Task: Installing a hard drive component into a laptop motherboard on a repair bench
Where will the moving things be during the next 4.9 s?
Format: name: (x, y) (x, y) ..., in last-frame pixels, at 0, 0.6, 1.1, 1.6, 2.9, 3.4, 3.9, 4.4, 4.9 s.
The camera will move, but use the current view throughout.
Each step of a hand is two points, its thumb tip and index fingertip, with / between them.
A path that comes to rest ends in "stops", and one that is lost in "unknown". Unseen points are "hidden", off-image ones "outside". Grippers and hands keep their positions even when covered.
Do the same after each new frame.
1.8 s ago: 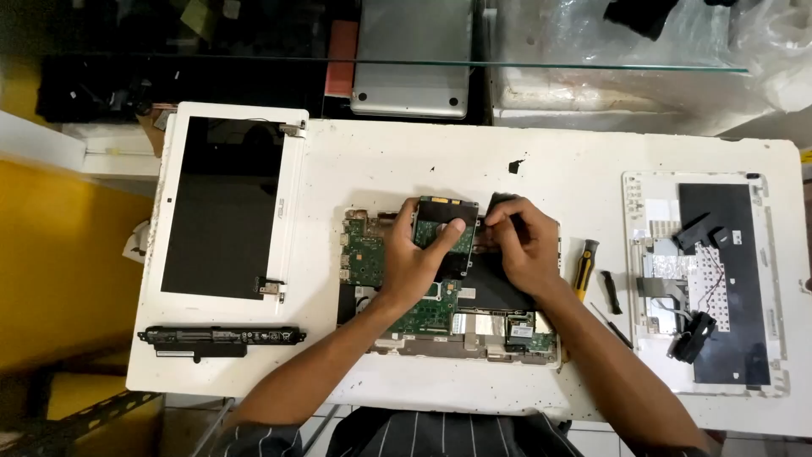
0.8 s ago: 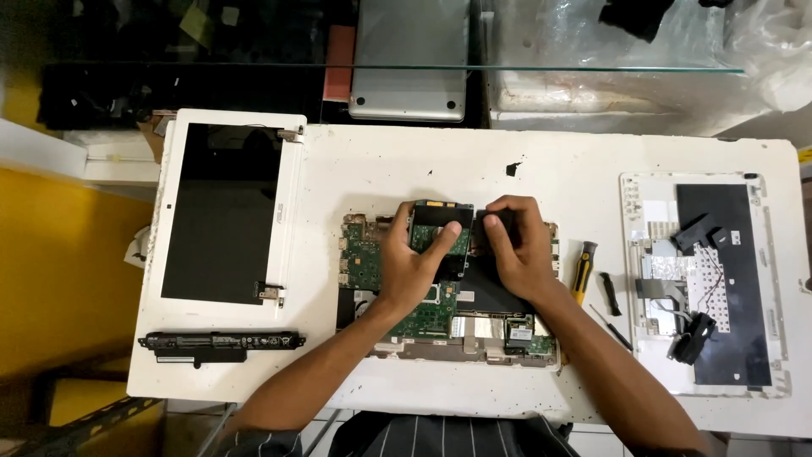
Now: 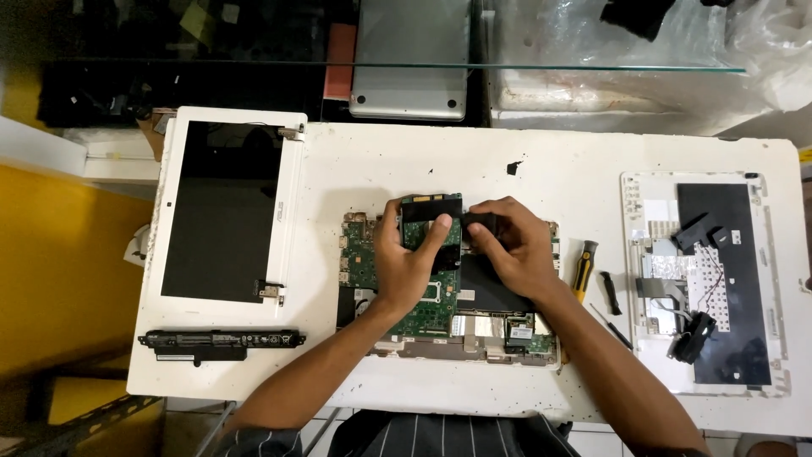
black laptop hard drive: (430, 232) (428, 231) (429, 231) (433, 234) (431, 232) (438, 237) (438, 240) (440, 244) (442, 246)
left hand: (445, 216)/(428, 206) (441, 217)/(427, 209) (441, 218)/(425, 208) (447, 222)/(430, 210) (445, 217)/(429, 206) (453, 225)/(437, 209) (453, 221)/(429, 193) (455, 224)/(435, 195) (458, 229)/(444, 204)
right hand: (472, 225)/(470, 208) (467, 227)/(464, 217) (463, 233)/(463, 224) (470, 228)/(470, 222) (468, 239)/(477, 228) (476, 227)/(482, 220) (475, 231)/(483, 224) (474, 238)/(476, 231) (475, 240)/(481, 243)

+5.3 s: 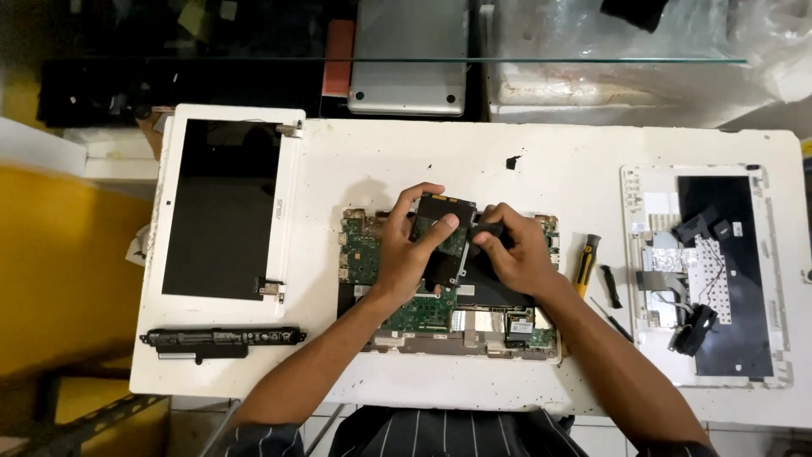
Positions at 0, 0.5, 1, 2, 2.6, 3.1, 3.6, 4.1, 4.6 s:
black laptop hard drive: (443, 239) (453, 243) (446, 241) (440, 215) (434, 211) (436, 211) (434, 209) (430, 209) (426, 207)
left hand: (457, 218)/(440, 190) (461, 214)/(467, 197) (422, 193)/(460, 185) (447, 220)/(448, 234) (456, 225)/(440, 210) (457, 226)/(440, 204) (455, 226)/(439, 207) (457, 224)/(439, 207) (450, 220)/(434, 206)
right hand: (474, 233)/(482, 238) (478, 235)/(483, 239) (482, 240)/(474, 217) (466, 244)/(462, 234) (471, 227)/(482, 218) (474, 221)/(477, 210) (470, 226)/(469, 223) stops

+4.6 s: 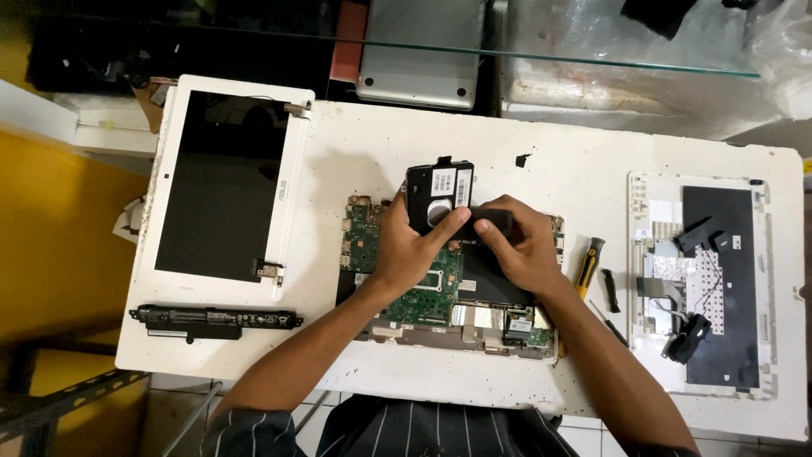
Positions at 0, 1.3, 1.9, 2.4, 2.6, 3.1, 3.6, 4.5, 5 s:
black laptop hard drive: (439, 199) (447, 206) (444, 206) (439, 204) (445, 204) (442, 205) (451, 206) (462, 217) (462, 217)
small black block-shaped tool: (494, 221) (498, 227) (498, 228) (496, 229) (498, 228) (497, 231) (501, 228) (514, 219) (516, 219)
left hand: (463, 213)/(447, 199) (467, 224)/(448, 191) (465, 224)/(447, 188) (461, 215)/(446, 191) (469, 220)/(452, 194) (464, 220)/(449, 190) (470, 224)/(456, 192) (479, 234)/(468, 200) (481, 234)/(467, 198)
right hand: (480, 220)/(474, 218) (480, 225)/(482, 221) (480, 225)/(483, 225) (479, 226)/(483, 226) (480, 226)/(485, 227) (479, 229)/(485, 228) (480, 226)/(485, 226) (500, 210)/(506, 214) (499, 207)/(506, 218)

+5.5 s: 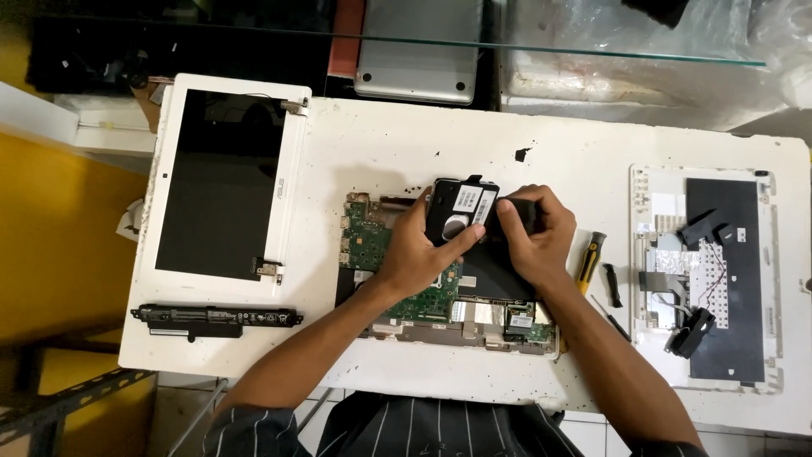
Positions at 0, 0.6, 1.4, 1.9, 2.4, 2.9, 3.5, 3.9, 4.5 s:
left hand: (479, 229)/(466, 205) (480, 226)/(464, 202) (486, 231)/(446, 189) (492, 237)/(450, 190) (486, 232)/(446, 183) (485, 237)/(473, 209) (488, 239)/(470, 198) stops
right hand: (504, 200)/(508, 210) (510, 196)/(509, 206) (509, 199)/(514, 216) (521, 193)/(523, 210) (511, 199)/(517, 218) (516, 196)/(522, 216) (517, 192)/(523, 217) (510, 197)/(516, 217) (504, 201)/(515, 220)

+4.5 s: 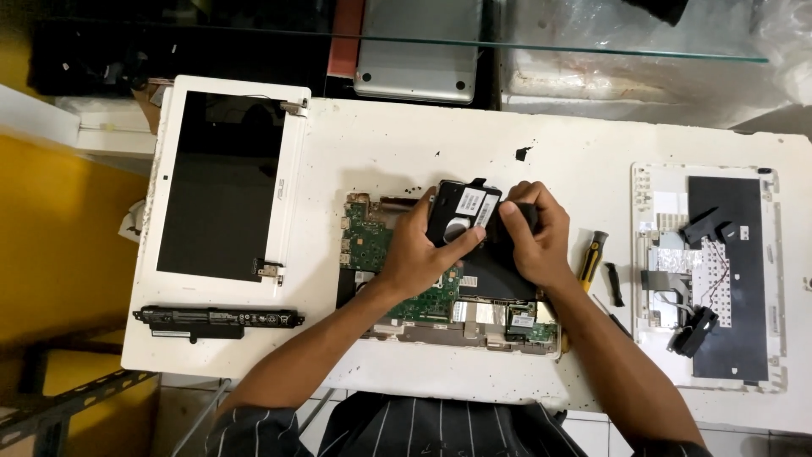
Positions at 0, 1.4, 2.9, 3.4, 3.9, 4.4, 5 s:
left hand: (480, 228)/(467, 203) (478, 229)/(460, 192) (484, 232)/(454, 194) (482, 233)/(466, 208) (476, 226)/(461, 195) (481, 235)/(460, 195) (485, 230)/(450, 186)

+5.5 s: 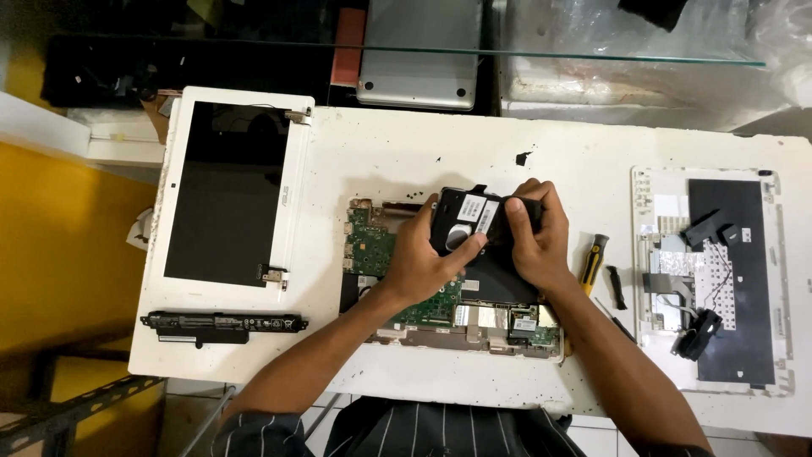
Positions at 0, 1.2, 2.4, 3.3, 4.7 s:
left hand: (481, 238)/(468, 218) (480, 240)/(459, 196) (482, 234)/(471, 207) (486, 238)/(472, 218) (474, 227)/(459, 204)
right hand: (515, 197)/(517, 212) (514, 198)/(513, 212) (517, 194)/(514, 207) (516, 197)/(515, 211) (501, 206)/(507, 223)

